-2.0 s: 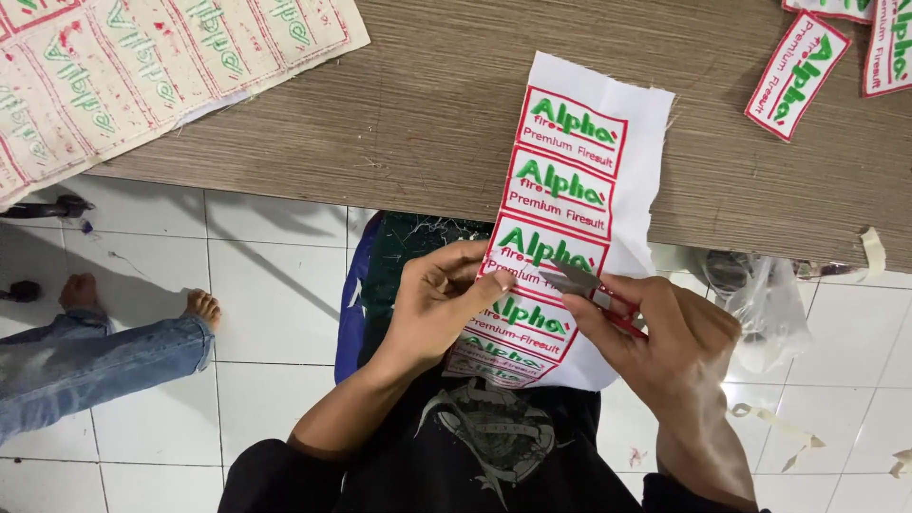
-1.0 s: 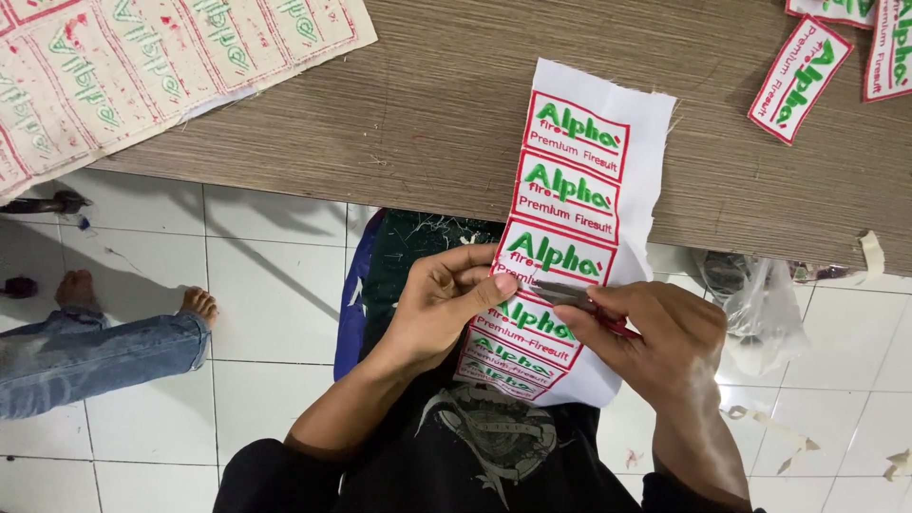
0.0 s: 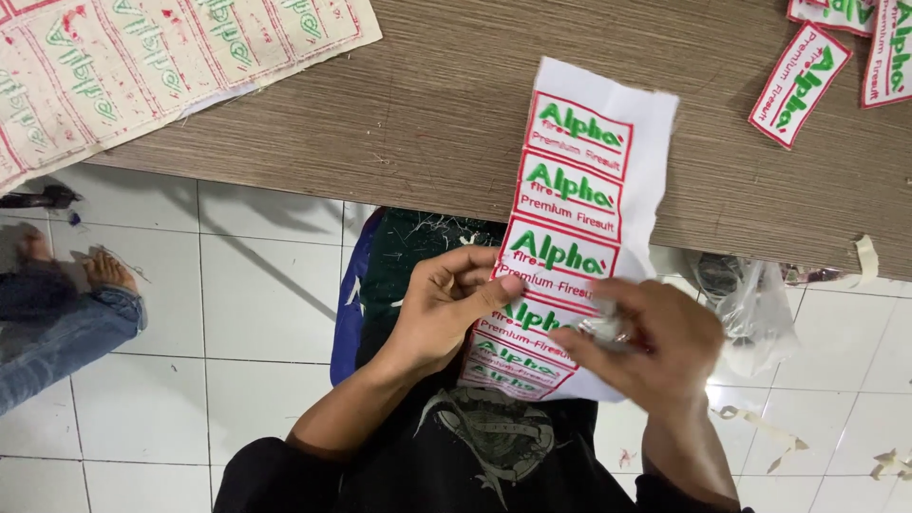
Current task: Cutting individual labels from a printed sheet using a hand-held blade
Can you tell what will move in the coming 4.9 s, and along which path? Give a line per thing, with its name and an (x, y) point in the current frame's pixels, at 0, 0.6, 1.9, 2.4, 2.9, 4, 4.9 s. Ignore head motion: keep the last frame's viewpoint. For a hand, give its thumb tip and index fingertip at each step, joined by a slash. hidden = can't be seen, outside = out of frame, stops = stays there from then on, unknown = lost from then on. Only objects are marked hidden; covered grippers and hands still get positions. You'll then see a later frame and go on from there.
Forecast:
white fabric strip of Alpha labels: (571, 239) (572, 237) (569, 243) (573, 247) (572, 248) (561, 237) (534, 210)
red-handled thread snips: (613, 331) (573, 382) (587, 301) (604, 303) (588, 304) (581, 291) (684, 269)
left hand: (526, 283)/(525, 259) (513, 276)/(521, 258) (525, 281)/(517, 243) (525, 278)/(518, 244) (524, 283)/(520, 252) (517, 272)/(512, 243) (516, 264)/(508, 237)
right hand: (555, 320)/(596, 285) (531, 368)/(546, 375) (560, 301)/(583, 291) (574, 299)/(592, 298) (566, 305)/(584, 299) (560, 283)/(573, 274) (639, 247)/(691, 234)

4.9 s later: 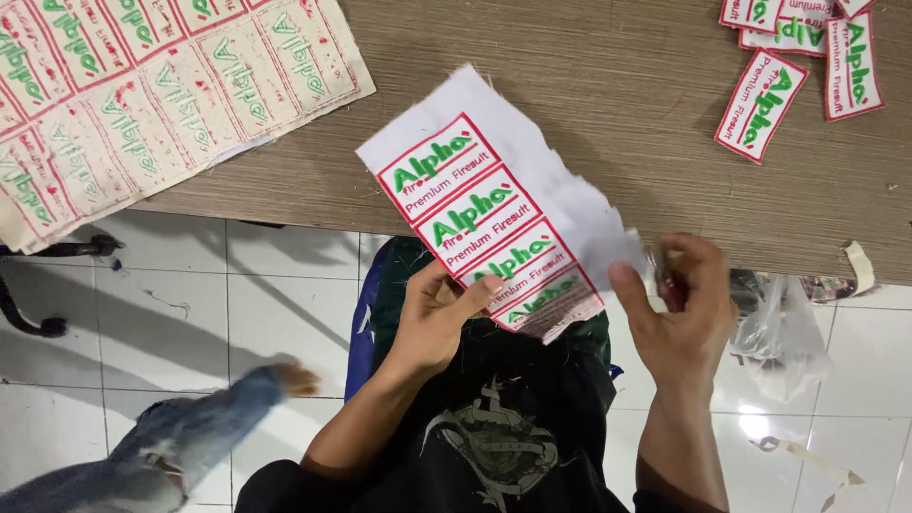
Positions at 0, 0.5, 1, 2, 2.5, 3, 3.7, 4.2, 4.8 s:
red-handled thread snips: (664, 278) (607, 308) (601, 254) (657, 293) (551, 301) (554, 302) (559, 307) (559, 306) (551, 313)
left hand: (501, 278)/(494, 255) (515, 280)/(519, 262) (494, 309)/(501, 290) (492, 265)/(495, 248) (486, 268)/(491, 235) (497, 289)/(500, 256) (500, 288)/(504, 260) (502, 290)/(505, 264) (498, 291)/(492, 263)
right hand: (620, 259)/(668, 244) (545, 296)/(594, 260) (586, 209)/(591, 198) (671, 309)/(658, 260) (537, 298)/(558, 286) (534, 308)/(562, 291) (539, 314)/(567, 297) (538, 313)/(569, 296) (533, 322)/(564, 299)

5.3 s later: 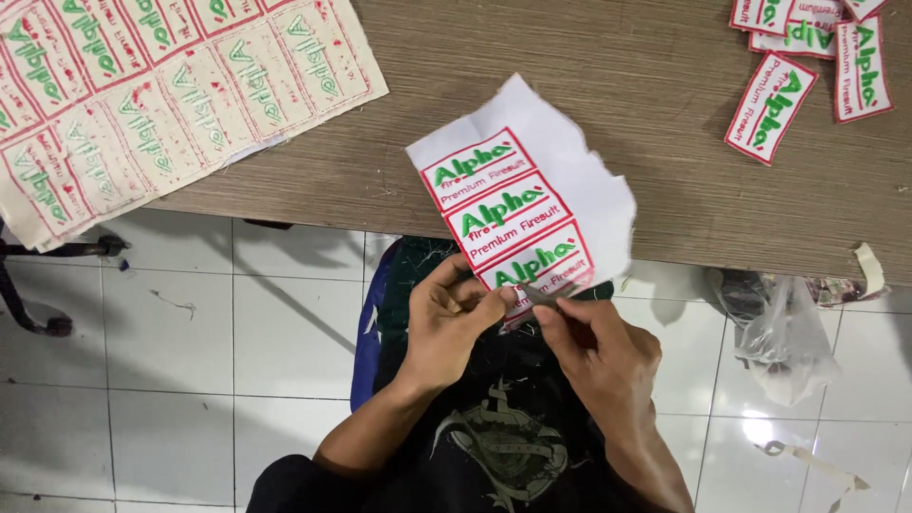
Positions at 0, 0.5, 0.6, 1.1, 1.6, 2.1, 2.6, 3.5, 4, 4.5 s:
white fabric strip of Alpha labels: (533, 228) (530, 237) (526, 236) (519, 235) (523, 241) (531, 240) (538, 230) (558, 239) (574, 260) (572, 258)
red-handled thread snips: (559, 309) (626, 296) (629, 287) (574, 310) (571, 307) (599, 305) (655, 277) (634, 285) (600, 303) (578, 304)
left hand: (509, 290)/(500, 263) (532, 306)/(524, 280) (528, 293)/(523, 278) (522, 287)/(523, 281) (515, 282)/(507, 262) (521, 280)/(509, 255) (472, 275)/(504, 269) (530, 316)/(530, 271) (516, 310)/(531, 297) (517, 310)/(527, 304)
right hand: (544, 314)/(563, 308) (588, 273)/(599, 297) (595, 276)/(633, 262) (553, 308)/(585, 297) (547, 311)/(574, 299) (568, 294)/(591, 289) (605, 255)/(620, 280) (602, 265)/(613, 292) (580, 313)/(610, 287) (554, 304)/(579, 285)

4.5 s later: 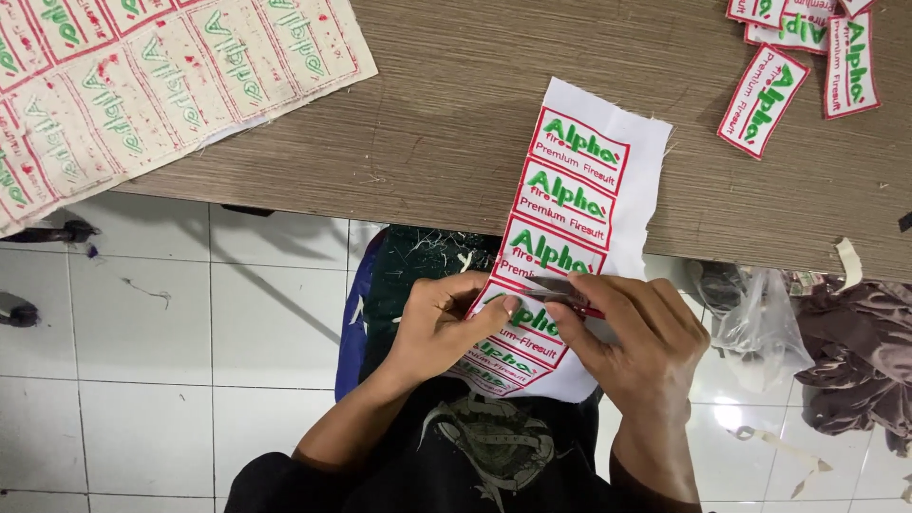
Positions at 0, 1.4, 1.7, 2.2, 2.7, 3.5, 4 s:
white fabric strip of Alpha labels: (567, 251) (558, 261) (563, 237) (528, 226) stops
red-handled thread snips: (573, 298) (575, 300) (636, 328) (689, 286) (669, 297) (616, 270) (565, 212)
left hand: (511, 303)/(520, 297) (517, 298)/(521, 289) (532, 301)/(535, 259) (502, 277)/(496, 250) (505, 277)/(501, 254) stops
right hand: (548, 297)/(574, 278) (556, 292)/(570, 285) (581, 344)/(612, 301) (685, 276)/(634, 260) (669, 282)/(630, 279) (602, 261)/(622, 256) (543, 199)/(564, 198)

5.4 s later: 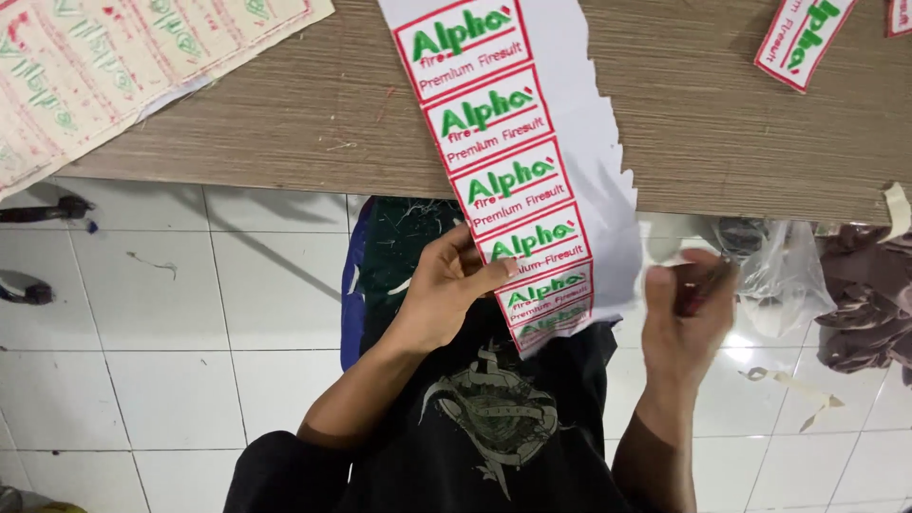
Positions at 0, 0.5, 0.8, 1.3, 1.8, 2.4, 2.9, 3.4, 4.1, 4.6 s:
white fabric strip of Alpha labels: (537, 185) (502, 150) (512, 147) (506, 150) (513, 154) (514, 161) (516, 166) (511, 165) stops
red-handled thread snips: (704, 288) (593, 272) (583, 269) (575, 273) (574, 278) (640, 266) (585, 279) (579, 278) (569, 280) (570, 281)
left hand: (527, 265)/(517, 231) (533, 241)/(529, 232) (537, 245)/(530, 234) (534, 248)/(523, 230) (539, 251)/(526, 225) (552, 256)/(543, 242) (547, 253)/(544, 246) (539, 254)/(535, 245) (528, 252)/(528, 242) (528, 253)/(514, 233)
right hand: (657, 262)/(687, 257) (577, 270)/(602, 253) (566, 270)/(592, 258) (563, 270)/(580, 268) (552, 279)/(579, 265) (605, 249)/(609, 260) (564, 277)/(592, 268) (553, 274)/(589, 261) (548, 282)/(574, 278) (549, 282)/(576, 274)

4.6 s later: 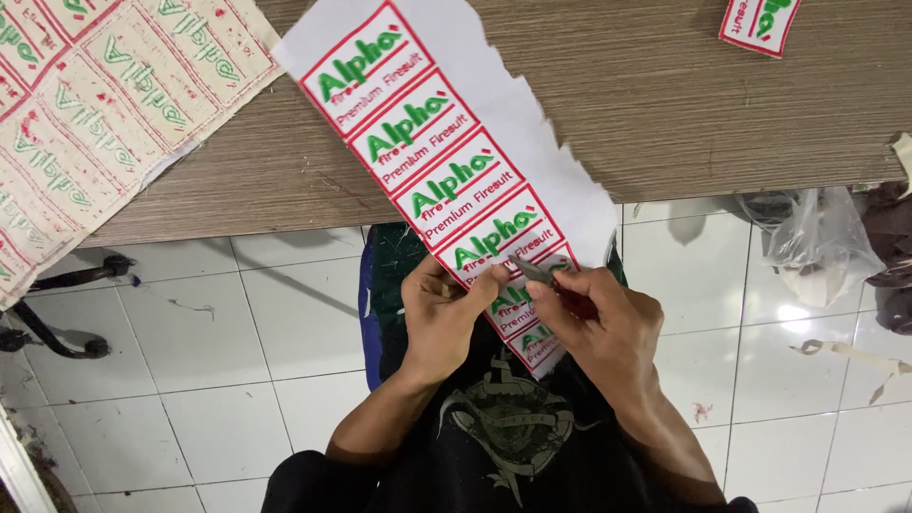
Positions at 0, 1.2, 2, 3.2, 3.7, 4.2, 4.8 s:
white fabric strip of Alpha labels: (473, 185) (470, 186) (501, 182) (488, 172) (492, 155) (489, 150) (498, 175)
red-handled thread snips: (556, 288) (559, 285) (558, 288) (591, 236) (605, 236) (625, 223) (583, 231)
left hand: (508, 266)/(494, 248) (505, 270)/(508, 254) (510, 266)/(493, 236) (527, 289)/(523, 258) (464, 251)/(498, 236) (490, 275)/(480, 237) (507, 283)/(501, 266)
right hand: (535, 291)/(562, 280) (535, 286)/(569, 276) (534, 287)/(561, 281) (525, 247)/(587, 199) (570, 227)/(574, 242) (607, 211)/(576, 231) (561, 234)/(580, 206)

